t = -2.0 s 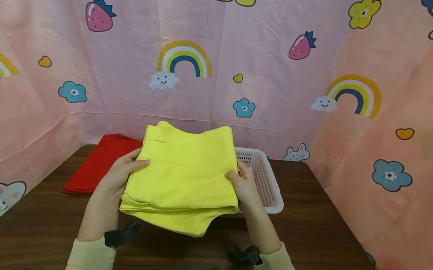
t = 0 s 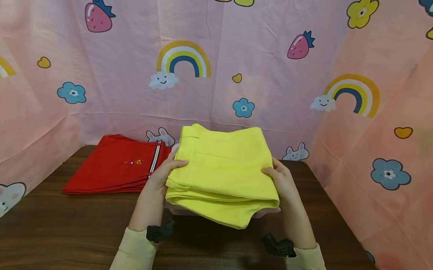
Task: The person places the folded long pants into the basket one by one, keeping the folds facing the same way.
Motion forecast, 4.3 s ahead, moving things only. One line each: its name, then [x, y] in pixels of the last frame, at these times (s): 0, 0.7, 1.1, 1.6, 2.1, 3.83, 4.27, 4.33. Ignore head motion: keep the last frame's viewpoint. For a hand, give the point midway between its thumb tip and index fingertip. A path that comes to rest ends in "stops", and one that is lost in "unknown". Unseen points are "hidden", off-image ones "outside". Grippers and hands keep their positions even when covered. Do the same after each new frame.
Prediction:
folded yellow pants: [223, 171] [220, 176] [221, 159] [215, 156] [218, 159] [230, 171] [221, 156] [221, 156]
left hand: [181, 152] [183, 159] [179, 152] [185, 150] [202, 157] [181, 155] [177, 151] [178, 152]
right hand: [256, 161] [253, 162] [267, 157] [254, 156] [242, 163] [273, 163] [269, 154] [265, 154]

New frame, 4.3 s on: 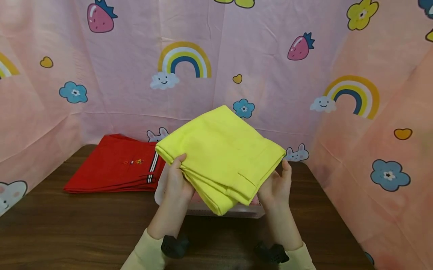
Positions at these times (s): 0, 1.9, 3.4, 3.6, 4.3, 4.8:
folded yellow pants: [221, 156] [230, 167] [222, 167] [221, 169] stops
left hand: [178, 151] [188, 154] [183, 156] [183, 158] [184, 164] [183, 167]

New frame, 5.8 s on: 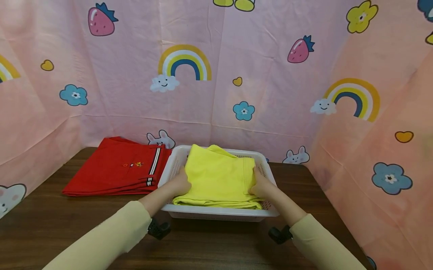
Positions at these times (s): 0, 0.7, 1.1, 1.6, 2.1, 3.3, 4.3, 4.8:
left hand: [178, 175] [191, 179] [190, 186] [189, 190] [189, 191] [197, 166] [198, 176] [198, 177]
right hand: [245, 178] [241, 181] [239, 190] [238, 192] [238, 194] [233, 165] [230, 177] [229, 178]

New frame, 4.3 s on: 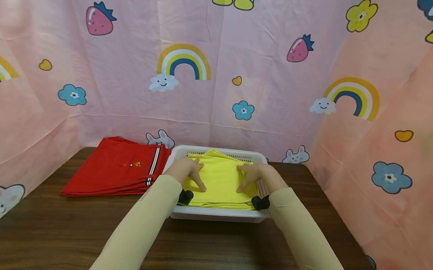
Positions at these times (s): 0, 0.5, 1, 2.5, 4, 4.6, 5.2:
left hand: [198, 176] [197, 177] [195, 176] [178, 164] [112, 154] [95, 161] [84, 160]
right hand: [229, 177] [228, 177] [229, 175] [224, 162] [181, 167] [154, 172] [132, 178]

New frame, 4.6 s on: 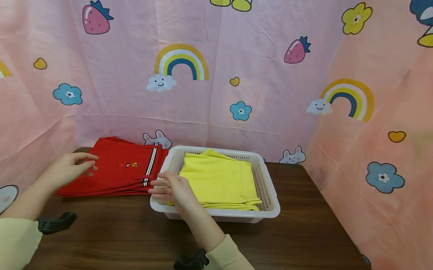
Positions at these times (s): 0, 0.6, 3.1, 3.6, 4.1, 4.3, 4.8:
folded red pants: [114, 167] [114, 167] hidden hidden [110, 175] [107, 174] [100, 174]
left hand: [91, 161] [80, 161] unknown
right hand: [152, 172] [129, 178] [131, 192] [131, 190] [130, 190] [127, 189] [125, 188]

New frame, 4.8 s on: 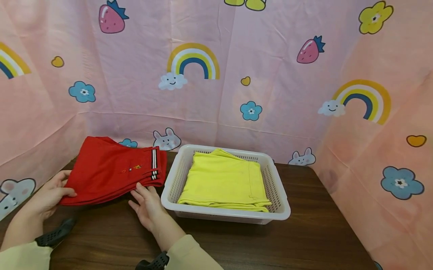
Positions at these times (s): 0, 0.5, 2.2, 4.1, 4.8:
folded red pants: [114, 170] [110, 167] [105, 144] [144, 147] [166, 147]
right hand: [136, 184] [131, 179] [139, 157] [170, 159] [189, 161]

